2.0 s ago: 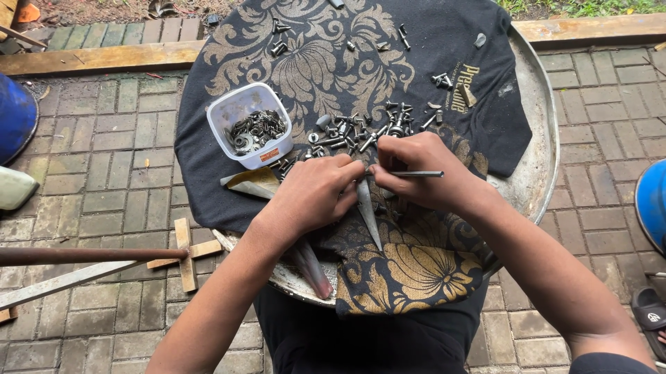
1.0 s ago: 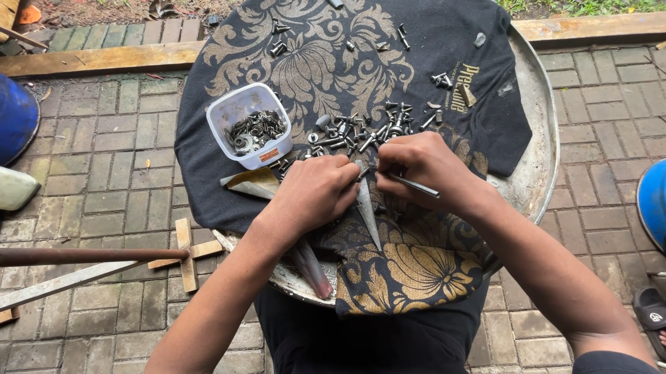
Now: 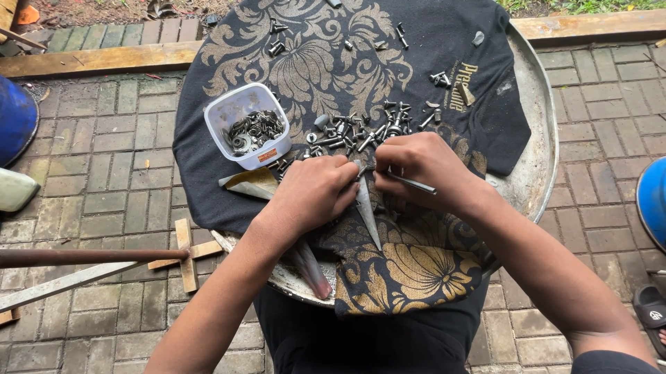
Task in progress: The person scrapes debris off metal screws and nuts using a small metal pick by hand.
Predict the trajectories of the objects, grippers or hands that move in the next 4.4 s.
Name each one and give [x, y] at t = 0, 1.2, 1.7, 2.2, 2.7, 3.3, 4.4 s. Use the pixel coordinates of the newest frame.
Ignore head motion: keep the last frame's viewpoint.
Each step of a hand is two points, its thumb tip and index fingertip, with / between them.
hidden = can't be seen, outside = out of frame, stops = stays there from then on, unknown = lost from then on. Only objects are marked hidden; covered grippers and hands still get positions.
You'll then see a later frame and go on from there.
thin metal pick: [405, 181] [405, 177] [403, 183] [409, 168] [410, 168] [406, 177] [409, 183]
right hand: [372, 174]/[391, 176] [374, 165]/[395, 173] [369, 173]/[386, 182] [380, 156]/[401, 165] [375, 157]/[395, 166] [370, 170]/[390, 180] [367, 175]/[391, 183]

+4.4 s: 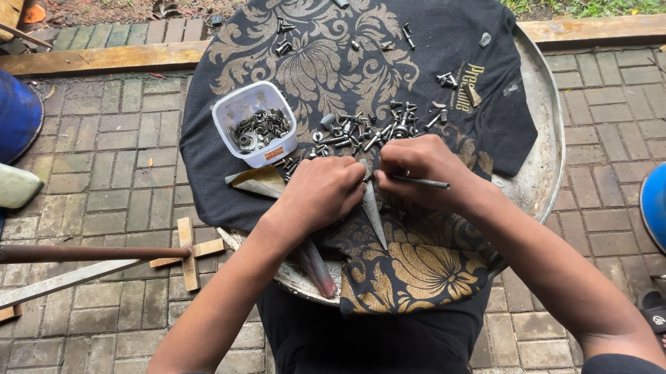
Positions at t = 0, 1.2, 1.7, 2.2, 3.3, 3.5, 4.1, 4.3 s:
thin metal pick: [414, 181] [414, 181] [413, 192] [414, 195] [414, 171] stops

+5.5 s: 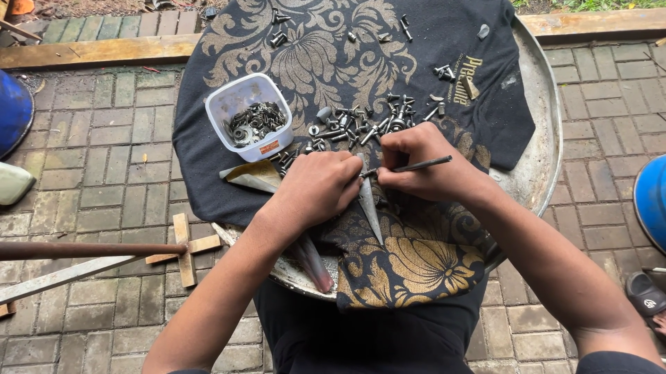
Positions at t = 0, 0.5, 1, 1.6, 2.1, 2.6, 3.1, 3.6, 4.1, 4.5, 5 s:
thin metal pick: [413, 166] [415, 165] [412, 166] [413, 164] [415, 162] [415, 169] [417, 168] [422, 157] [417, 163] [413, 177] [410, 187]
right hand: [376, 167]/[394, 172] [379, 166]/[394, 172] [372, 168]/[392, 173] [376, 168]/[395, 171] [373, 163]/[383, 166] [370, 167]/[383, 169] [374, 164]/[381, 165] [377, 161]/[379, 159] [377, 163]/[379, 162] [368, 171]/[379, 171] [365, 184]/[382, 185]

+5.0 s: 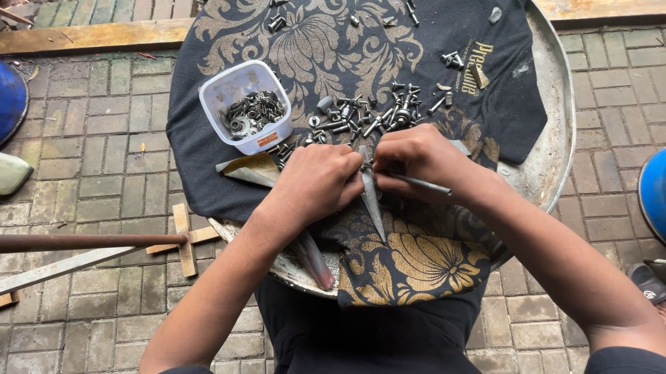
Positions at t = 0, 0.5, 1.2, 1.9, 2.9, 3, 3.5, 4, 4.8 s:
thin metal pick: [414, 181] [419, 177] [421, 160] [416, 165] [421, 158] [421, 151] [415, 134] [412, 164] [411, 167]
right hand: [367, 177]/[385, 179] [373, 182]/[389, 184] [380, 175]/[386, 175] [377, 165]/[389, 173] [379, 158]/[385, 158] [378, 159]/[385, 158] [384, 117]/[397, 151] [378, 146]/[400, 173] [386, 143]/[406, 171]

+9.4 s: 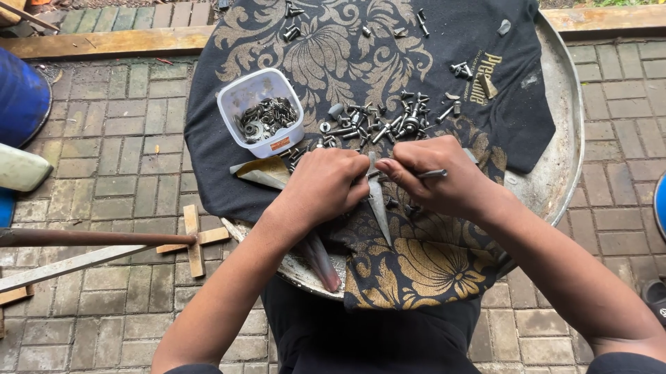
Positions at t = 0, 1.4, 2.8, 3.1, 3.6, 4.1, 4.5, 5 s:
thin metal pick: [418, 175] [420, 178] [419, 184] [418, 183] [416, 189] [422, 180] [420, 177] [418, 190]
right hand: [383, 160]/[411, 180] [385, 163]/[408, 179] [384, 170]/[408, 185] [383, 169]/[407, 183] [382, 174]/[409, 188] [390, 160]/[413, 177] [386, 160]/[412, 178] [382, 172]/[405, 189]

